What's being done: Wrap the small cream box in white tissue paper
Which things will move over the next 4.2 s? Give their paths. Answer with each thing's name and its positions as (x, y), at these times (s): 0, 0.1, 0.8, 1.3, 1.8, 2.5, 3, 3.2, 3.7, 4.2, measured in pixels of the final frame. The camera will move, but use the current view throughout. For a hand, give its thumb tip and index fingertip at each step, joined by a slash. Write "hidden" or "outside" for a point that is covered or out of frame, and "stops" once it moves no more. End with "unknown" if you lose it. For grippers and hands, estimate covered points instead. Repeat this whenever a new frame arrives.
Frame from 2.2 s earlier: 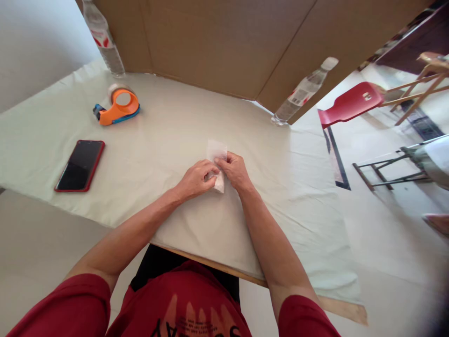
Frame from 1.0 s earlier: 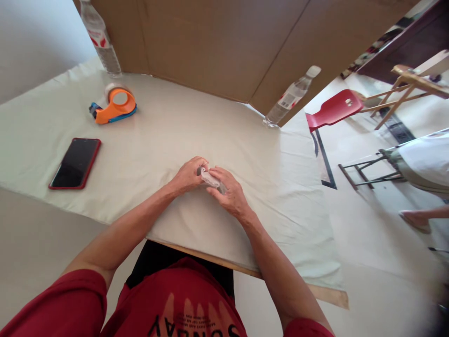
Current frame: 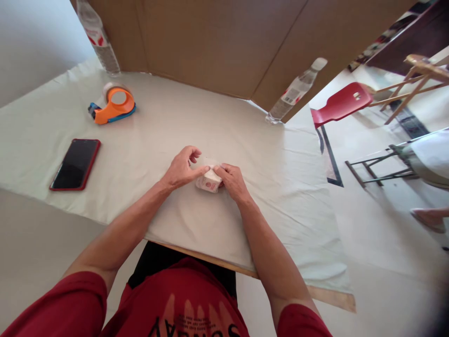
left hand: (206, 167)/(201, 156) (208, 173)/(203, 164) (210, 184)/(212, 170) (209, 180)/(208, 166) (209, 177)/(203, 151) (209, 178)/(210, 157) (210, 176)/(210, 163) (209, 177)/(211, 164) (207, 172)/(207, 163) (206, 172)/(204, 173)
right hand: (214, 166)/(220, 175) (214, 167)/(219, 175) (215, 163)/(218, 176) (217, 162)/(216, 176) (206, 182)/(206, 168) (212, 165)/(210, 167) (210, 168)/(208, 175) (210, 169)/(209, 175) (207, 174)/(208, 167) (206, 174)/(208, 169)

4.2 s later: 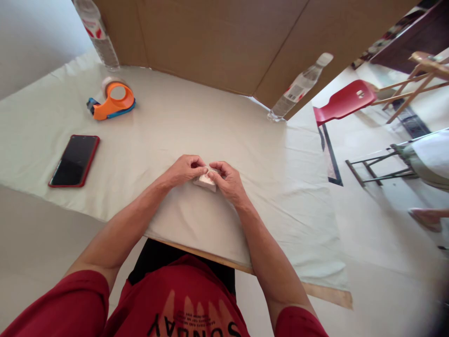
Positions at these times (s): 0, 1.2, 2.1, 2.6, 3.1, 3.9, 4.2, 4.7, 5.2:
left hand: (207, 171)/(205, 172) (207, 170)/(205, 172) (207, 173)/(205, 157) (209, 175)/(209, 161) stops
right hand: (208, 173)/(209, 167) (209, 173)/(209, 167) (210, 172)/(214, 159) (208, 175)/(210, 163) (207, 177)/(210, 162) (206, 176)/(210, 162) (206, 178)/(209, 164) (209, 176)/(212, 163) (216, 163)/(212, 162)

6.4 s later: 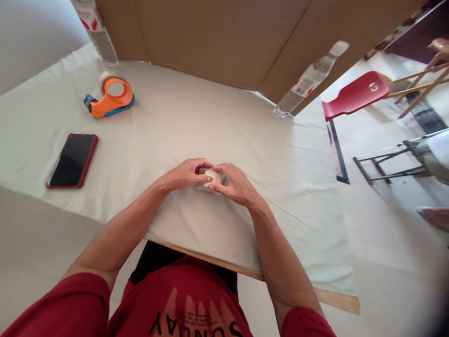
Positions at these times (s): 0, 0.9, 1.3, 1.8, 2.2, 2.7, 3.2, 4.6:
small cream box: (212, 179) (214, 180) (213, 182) (218, 174) (211, 175) (215, 172) (215, 172) (214, 167)
white tissue paper: (212, 179) (214, 176) (213, 178) (218, 168) (220, 158) (215, 156) (215, 164) (213, 155)
left hand: (211, 179)/(216, 172) (212, 179)/(215, 157) (212, 183)/(218, 159) (216, 183)/(216, 150) (213, 166)/(214, 157) (212, 164)/(209, 154) (191, 153)/(189, 152) (196, 145)/(196, 141)
right hand: (208, 186)/(208, 173) (224, 171)/(218, 162) (222, 174)/(217, 167) (222, 151)/(221, 156) (230, 118)/(231, 127) (226, 153)/(225, 155) (243, 151)/(241, 158) (221, 177)/(217, 172)

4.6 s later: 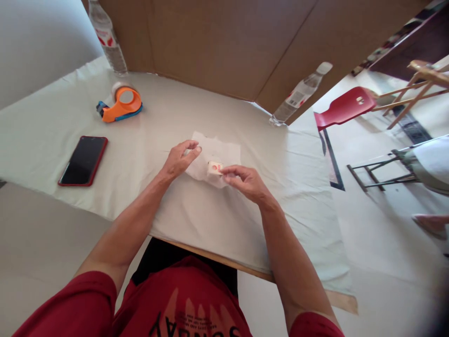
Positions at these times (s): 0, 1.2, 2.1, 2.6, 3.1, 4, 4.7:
small cream box: (215, 169) (265, 183) (265, 180) (270, 184) (243, 171) (215, 169) (215, 169)
white tissue paper: (214, 158) (214, 170) (217, 162) stops
left hand: (199, 148)/(199, 145) (208, 191)/(213, 163) (203, 183)/(206, 167) (205, 179)/(207, 163) (206, 183)/(209, 162) (202, 182)/(208, 160) (202, 177)/(208, 158)
right hand: (223, 177)/(219, 173) (248, 179)/(249, 167) (254, 176)/(257, 166) (261, 186)/(268, 172) (235, 176)/(241, 158) (213, 176)/(213, 160) (220, 173)/(223, 159)

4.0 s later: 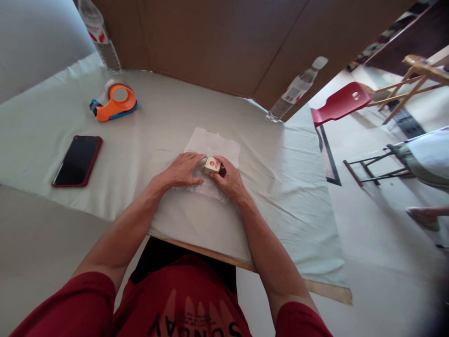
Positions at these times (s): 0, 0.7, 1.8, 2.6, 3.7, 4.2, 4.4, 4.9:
left hand: (200, 180)/(206, 158) (200, 174)/(206, 156) (207, 163)/(204, 166) (206, 165)/(202, 168) (193, 159)/(182, 158) (193, 164)/(182, 169) (193, 159)/(186, 162) (194, 161)/(192, 164)
right hand: (210, 173)/(211, 157) (217, 171)/(221, 157) (216, 165)/(217, 167) (222, 165)/(223, 164) (206, 174)/(206, 168) stops

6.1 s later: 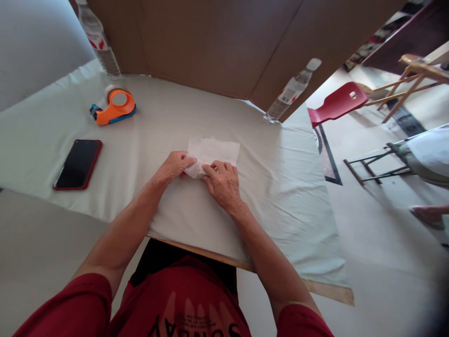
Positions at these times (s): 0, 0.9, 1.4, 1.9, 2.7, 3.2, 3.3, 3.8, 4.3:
white tissue paper: (211, 156) (216, 154) (219, 161) (219, 161) (216, 160) (216, 160) (215, 160) (216, 159) (214, 157)
left hand: (195, 160)/(194, 163) (201, 168)/(207, 161) (206, 167)/(209, 165) (206, 166)/(210, 165) (208, 171)/(210, 169) (210, 172)/(213, 173) stops
right hand: (206, 176)/(203, 169) (206, 175)/(203, 168) (228, 168)/(224, 164) (231, 168)/(232, 169) (224, 171)/(229, 159) (223, 167)/(224, 159) (222, 167)/(223, 159) (224, 166)/(224, 169) (218, 166)/(215, 168)

